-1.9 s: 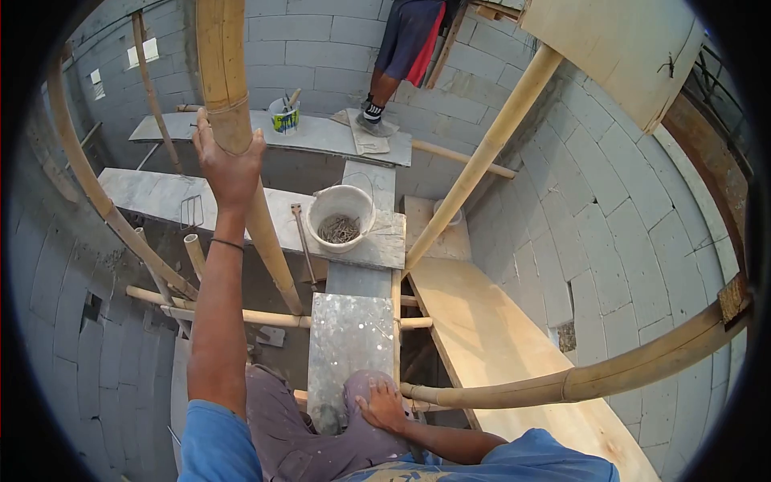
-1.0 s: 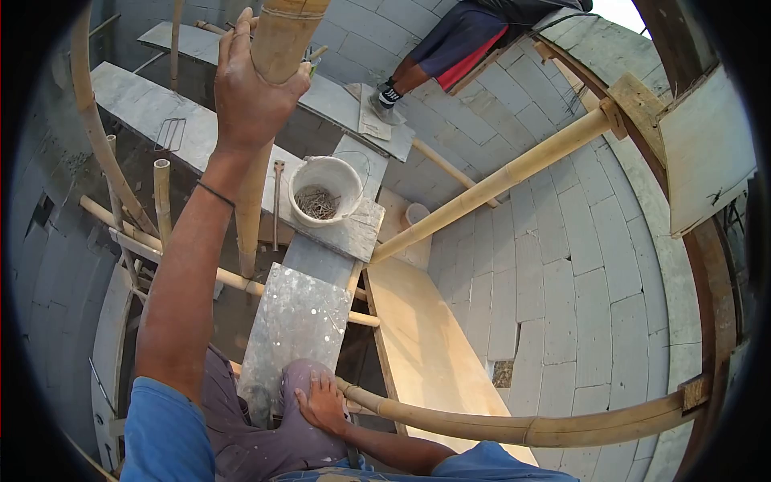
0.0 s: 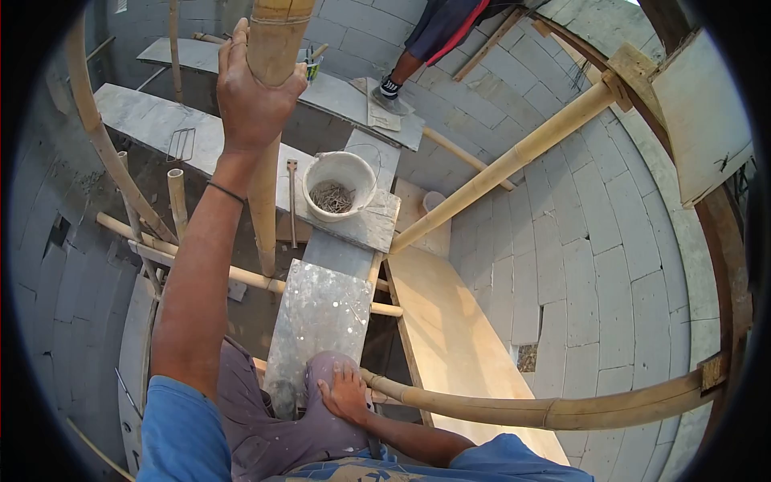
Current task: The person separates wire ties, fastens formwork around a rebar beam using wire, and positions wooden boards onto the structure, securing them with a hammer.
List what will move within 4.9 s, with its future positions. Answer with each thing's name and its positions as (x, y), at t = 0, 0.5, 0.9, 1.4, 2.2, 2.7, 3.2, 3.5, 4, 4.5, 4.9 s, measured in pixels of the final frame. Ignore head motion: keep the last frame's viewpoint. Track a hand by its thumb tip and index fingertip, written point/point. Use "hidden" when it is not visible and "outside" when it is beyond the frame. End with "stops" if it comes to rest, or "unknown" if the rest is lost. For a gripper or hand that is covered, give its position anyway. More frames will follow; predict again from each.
left hand: (300, 67)/(251, 18) (303, 70)/(270, 24) (296, 64)/(241, 12) (297, 62)/(242, 13) (300, 69)/(259, 13) (301, 66)/(262, 16) (300, 66)/(259, 15) (300, 66)/(260, 15) (300, 67)/(264, 16) (301, 69)/(268, 19) (302, 68)/(274, 25)

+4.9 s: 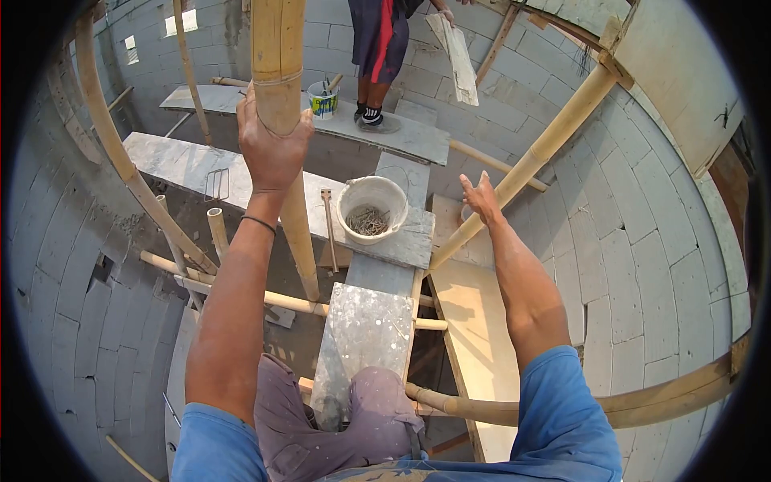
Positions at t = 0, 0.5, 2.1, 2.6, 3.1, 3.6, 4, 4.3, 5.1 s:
plywood board with splintered edge: (459, 60) (459, 60) hidden (403, 329) (371, 343) (370, 341) (394, 340) (463, 318) hidden
small stained plywood board: (441, 34) (441, 34) hidden (425, 316) (389, 339) (602, 419) stops
right hand: (461, 175)/(484, 171) (476, 162)/(492, 172) unknown

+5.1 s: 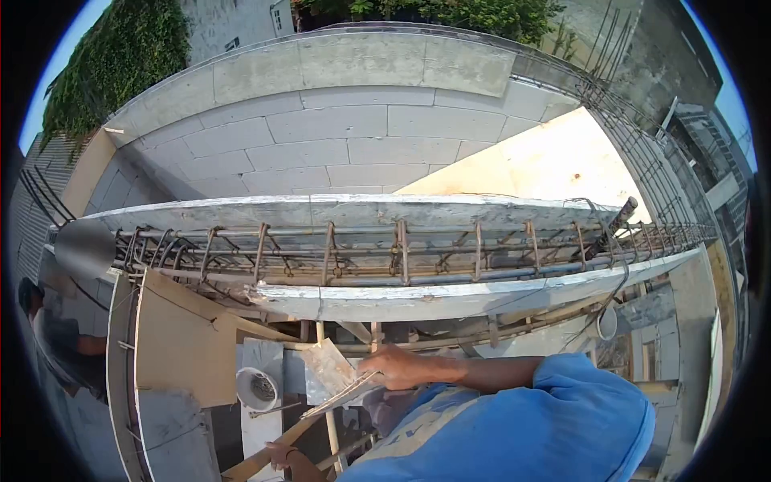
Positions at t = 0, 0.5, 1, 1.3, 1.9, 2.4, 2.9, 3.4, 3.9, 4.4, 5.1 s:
plywood board with splintered edge: (339, 386) (385, 369) (368, 390) (368, 420) (377, 428) (312, 452) (282, 366) (268, 286) (252, 274) (262, 266) (218, 292)
left hand: (273, 441)/(263, 448) (335, 392)/(340, 386) (323, 389)/(318, 395) (328, 397)/(325, 411) (332, 408)/(336, 421) (262, 448)/(268, 455) (220, 373)/(239, 368) (263, 336)/(270, 347) (251, 316)/(271, 313) (248, 315)/(275, 306) (271, 317)/(271, 315)
right hand: (373, 379)/(362, 371) (417, 366)/(408, 353) (409, 358)/(412, 359) (407, 372)/(409, 375) (412, 392)/(417, 397) (441, 358)/(432, 349) (348, 402)/(341, 386) (292, 337)/(309, 339) (274, 327)/(296, 332) (218, 346)/(214, 327) (216, 289)/(208, 273)

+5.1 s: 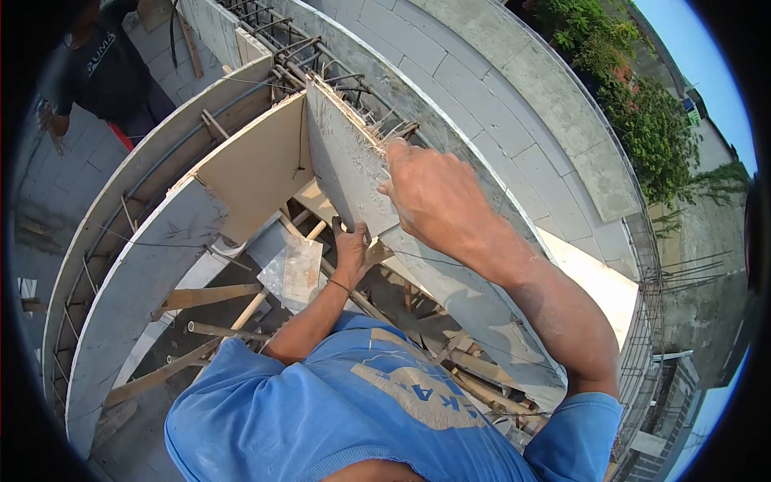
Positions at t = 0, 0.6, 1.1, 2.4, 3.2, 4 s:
plywood board with splintered edge: (352, 163) (350, 166) (349, 167) (358, 162) (351, 151) (324, 149)
left hand: (358, 215)/(345, 207) (362, 219)/(378, 229) (374, 231)/(381, 240) (374, 232)/(376, 238) (371, 197)/(330, 186) (352, 191)/(352, 185)
right hand: (408, 183)/(411, 164) (388, 185)/(403, 168) (384, 180)/(402, 159) (398, 194)/(402, 165) (392, 193)/(405, 157) (651, 251)/(673, 217)

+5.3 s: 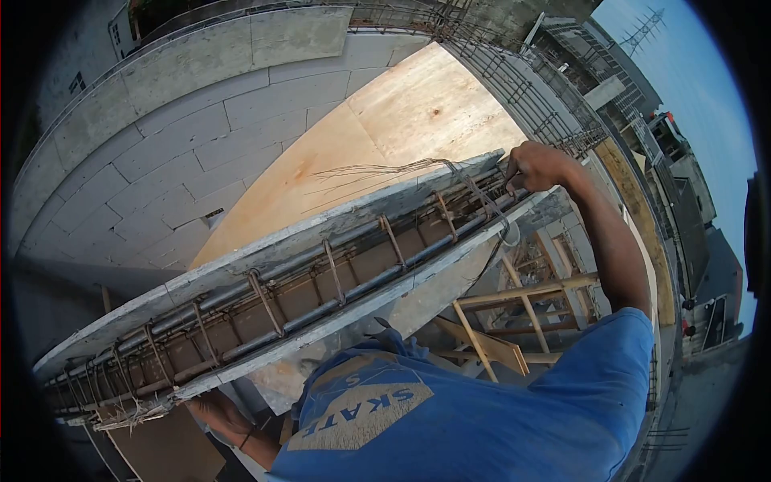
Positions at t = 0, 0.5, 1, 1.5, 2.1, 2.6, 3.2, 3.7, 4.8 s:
plywood board with splintered edge: (135, 417) (133, 414) (140, 420) (152, 377) (151, 376) (154, 372) (154, 373) (158, 377) (159, 364)
claw hammer: (501, 188) (535, 184) (553, 203) (601, 105) (98, 390) (94, 383) (108, 386) (108, 381) (223, 453)
left hand: (176, 396)/(173, 373) (176, 393)/(173, 371) (186, 385)/(191, 377) (178, 396)/(173, 387) (177, 394)/(184, 400) (179, 389)/(189, 397) (181, 389)/(191, 397) (178, 395)/(191, 395) (180, 382)/(189, 381)
right hand: (517, 183)/(513, 177) (578, 168)/(587, 165) (589, 235)/(581, 227) (543, 233)/(524, 283) (132, 394)/(142, 373) (132, 393)/(147, 372) (141, 390)/(149, 367) (140, 385)/(146, 361) (208, 443)/(196, 438)

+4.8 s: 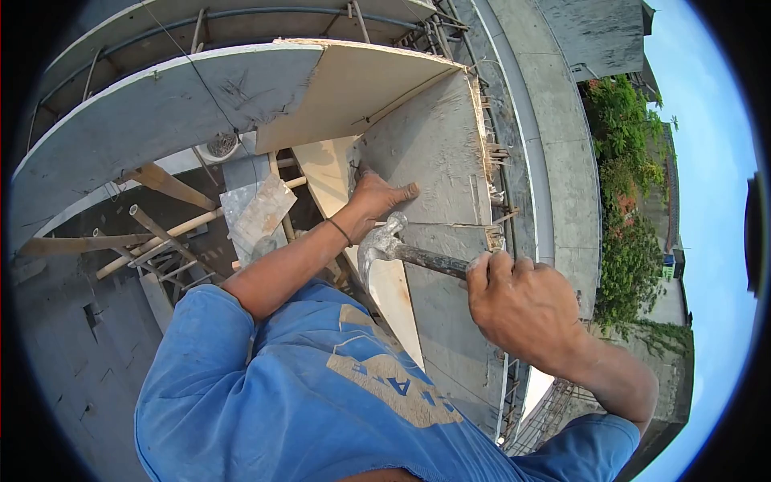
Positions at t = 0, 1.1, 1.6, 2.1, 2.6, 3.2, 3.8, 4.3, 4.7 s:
plywood board with splintered edge: (428, 157) (420, 166) (417, 162) (416, 165) (410, 176) (409, 170) stops
claw hammer: (431, 259) (543, 196) (539, 203) (479, 200) (436, 196) (341, 160) (352, 156) (350, 156) (366, 154)
small metal nail: hidden hidden hidden (371, 171) (364, 153) (371, 146) (371, 148) (372, 147) (378, 146)
left hand: (421, 184)/(375, 166) (398, 169)/(386, 152) (372, 157)/(370, 139) (369, 157)/(367, 155) (365, 143)/(368, 142) (374, 143)/(375, 141) (373, 144)/(375, 143) (374, 148)/(373, 145) (381, 146)/(375, 143)
right hand: (496, 281)/(502, 267) (548, 267)/(531, 281) (541, 276)/(524, 288) (492, 286)/(486, 295) (454, 274)/(465, 286) (377, 186)/(405, 179) (388, 179)/(413, 175) (387, 186)/(412, 178) (398, 176)/(421, 170)

